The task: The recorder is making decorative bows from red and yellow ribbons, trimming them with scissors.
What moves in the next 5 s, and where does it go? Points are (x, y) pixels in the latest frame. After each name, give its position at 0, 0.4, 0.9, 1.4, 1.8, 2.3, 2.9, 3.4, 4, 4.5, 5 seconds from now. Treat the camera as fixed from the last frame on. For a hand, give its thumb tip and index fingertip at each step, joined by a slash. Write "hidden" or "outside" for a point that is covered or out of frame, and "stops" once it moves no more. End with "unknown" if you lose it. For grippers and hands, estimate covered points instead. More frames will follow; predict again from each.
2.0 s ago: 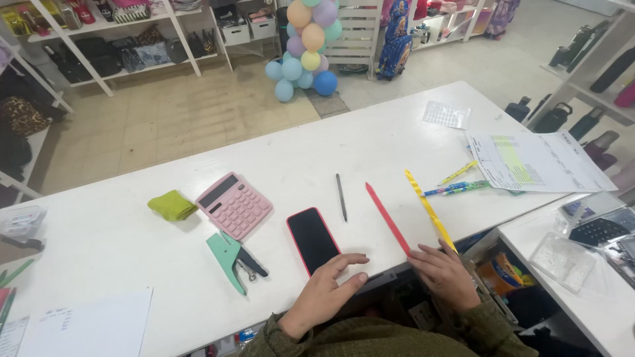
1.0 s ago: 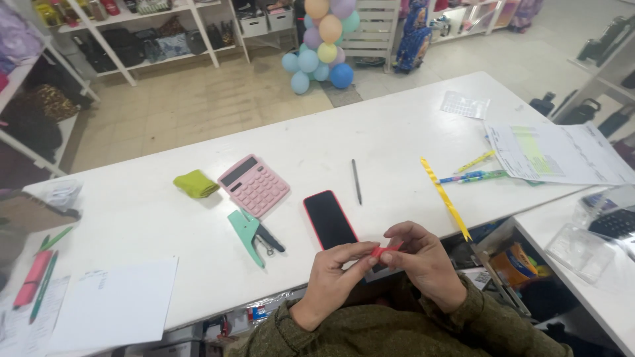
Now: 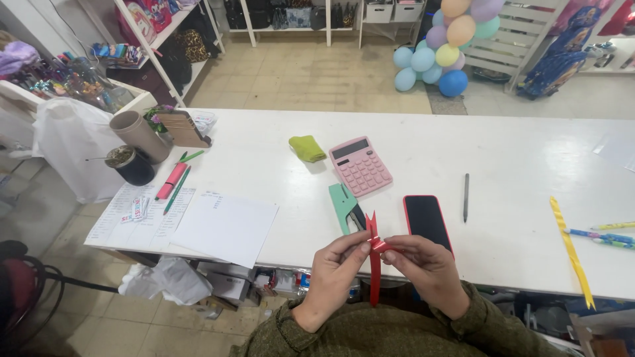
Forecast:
red ribbon bow: (376, 248) (378, 253) (377, 256) (370, 265) (369, 263) (371, 257) (374, 301) (375, 272) (362, 256) (344, 243) (349, 254)
left hand: (368, 250)/(373, 233) (371, 256)/(373, 238) (368, 259)/(374, 243) (367, 264)/(369, 252) (371, 274)/(373, 266) (370, 272)/(371, 264) (358, 272)/(362, 263) (383, 283)/(384, 276) (367, 267)/(367, 259) (350, 251)/(351, 244) (344, 246)/(351, 244)
right hand: (392, 260)/(387, 240) (387, 266)/(396, 247) (399, 266)/(404, 255) (378, 283)/(379, 264) (375, 279)/(370, 270) (388, 288)/(388, 282) (411, 286)/(412, 282) (400, 276)/(401, 272) (407, 274)/(407, 271) (444, 262)/(449, 260) (432, 213)/(446, 183)

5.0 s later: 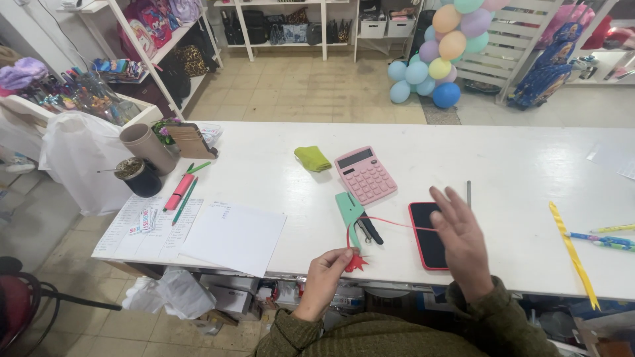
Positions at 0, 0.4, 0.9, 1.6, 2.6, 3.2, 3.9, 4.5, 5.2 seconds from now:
red ribbon bow: (354, 261) (375, 277) (376, 274) (378, 280) (373, 277) (363, 271) (372, 263) (373, 278) (364, 278)
left hand: (350, 254)/(356, 252) (372, 267)/(378, 267) (372, 269)/(375, 265) (382, 276)/(381, 272) (368, 274)/(372, 268) (356, 260)/(360, 257) (374, 277)/(380, 268) (373, 272)/(379, 264) (361, 258)/(367, 257)
right hand: (437, 218)/(449, 189) (373, 263)/(366, 259) (375, 265)/(376, 264) (380, 258)/(374, 257) (374, 277)/(372, 268) (376, 276)/(372, 272) (371, 275)/(360, 255) (377, 270)/(365, 260) (377, 276)/(372, 271)

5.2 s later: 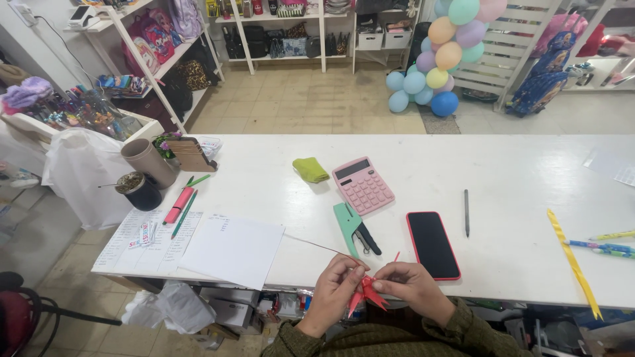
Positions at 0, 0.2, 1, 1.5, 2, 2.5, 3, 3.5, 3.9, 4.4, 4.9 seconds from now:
red ribbon bow: (365, 291) (366, 285) (338, 257) (329, 246) (322, 225) stops
yellow ribbon bow: (573, 262) (573, 262) (573, 262) (573, 262) (573, 262) (573, 262) (573, 262) (544, 253) (495, 259) (492, 260) (480, 300)
left hand: (361, 270)/(368, 269) (358, 268)/(365, 268) (317, 240)/(325, 235) (305, 237)/(312, 232) (324, 238)/(309, 221) (373, 278)/(378, 267) (483, 318)/(488, 307) (526, 310)/(528, 304) (503, 291)/(511, 274) (469, 292)/(473, 278) (472, 299)/(475, 287)
right hand: (378, 288)/(373, 284) (385, 277)/(383, 284) (408, 261)/(410, 278) (404, 259)/(402, 276) (390, 274)/(379, 267) (401, 302)/(392, 292) (510, 313)/(511, 299) (555, 302)/(543, 290) (513, 283)/(500, 273) (483, 300)/(470, 280) (480, 294)/(484, 270)

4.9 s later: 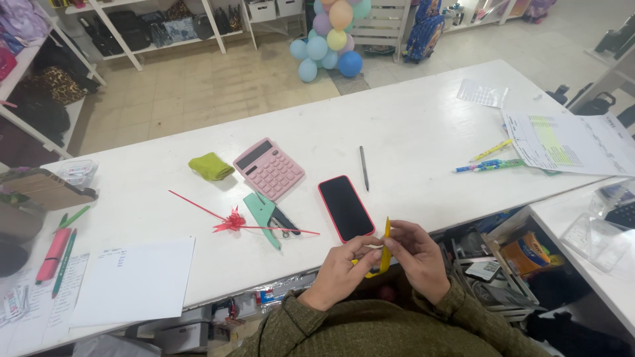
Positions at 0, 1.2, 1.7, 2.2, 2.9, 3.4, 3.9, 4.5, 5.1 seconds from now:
yellow ribbon bow: (385, 254) (335, 248) (336, 241) (303, 256) (209, 341) (184, 345) outside (170, 333) (174, 331)
left hand: (378, 255)/(381, 242) (340, 261)/(335, 238) (320, 247)/(326, 233) (296, 270)/(299, 257) (210, 327)/(208, 310) (193, 341)/(195, 320) (192, 350)/(200, 330) (183, 342)/(191, 330) (201, 323)/(201, 317)
right hand: (389, 246)/(389, 223) (349, 249)/(349, 246) (349, 242)/(354, 226) (308, 266)/(305, 258) (224, 319)/(219, 314) (194, 337)/(190, 333) (190, 352)/(188, 346) (190, 351)/(185, 346) (229, 354)/(223, 350)

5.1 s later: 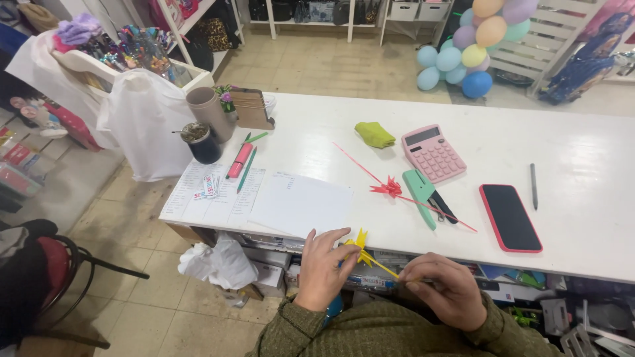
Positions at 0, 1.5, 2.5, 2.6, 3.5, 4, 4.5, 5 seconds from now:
yellow ribbon bow: (360, 250) (385, 272) (381, 269) (382, 269) (380, 280) (377, 286) (371, 268) (434, 289)
left hand: (359, 258)/(358, 253) (382, 263)/(378, 265) (375, 258)/(380, 262) (377, 258)/(381, 259) (376, 270)/(384, 269) (377, 275)/(384, 274) (371, 252)/(375, 252) (443, 283)/(449, 281)
right hand: (409, 287)/(407, 281) (380, 254)/(377, 251) (387, 245)/(387, 223) (385, 246)/(379, 236) (379, 260)/(377, 258) (383, 267)/(380, 259) (385, 269)/(383, 269) (434, 288)/(438, 295)

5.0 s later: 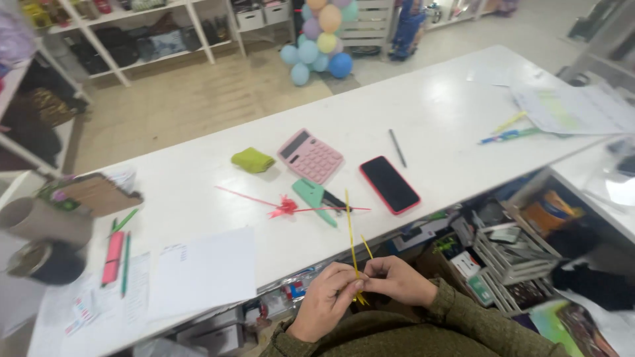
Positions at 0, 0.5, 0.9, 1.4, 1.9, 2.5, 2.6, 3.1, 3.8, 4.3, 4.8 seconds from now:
yellow ribbon bow: (359, 290) (493, 299) (563, 312) (571, 317) (576, 318) (620, 319) (600, 304) (455, 274) (289, 270) (273, 240) (246, 207)
left hand: (360, 286)/(364, 280) (503, 295)/(510, 291) (575, 308)/(581, 306) (599, 305)/(606, 306) (587, 302)/(594, 310) (627, 300)/outside (600, 281)/(608, 290) (454, 261)/(459, 260) (262, 269)/(268, 258) (251, 226)/(254, 222) (242, 225)/(233, 218)
right hand: (362, 286)/(368, 289) (487, 295)/(476, 282) (559, 305)/(543, 296) (572, 312)/(576, 312) (585, 320)/(589, 313) outside outside (534, 286)/(529, 298) (363, 279)/(364, 288) (329, 261)/(331, 273) (357, 278)/(352, 263)

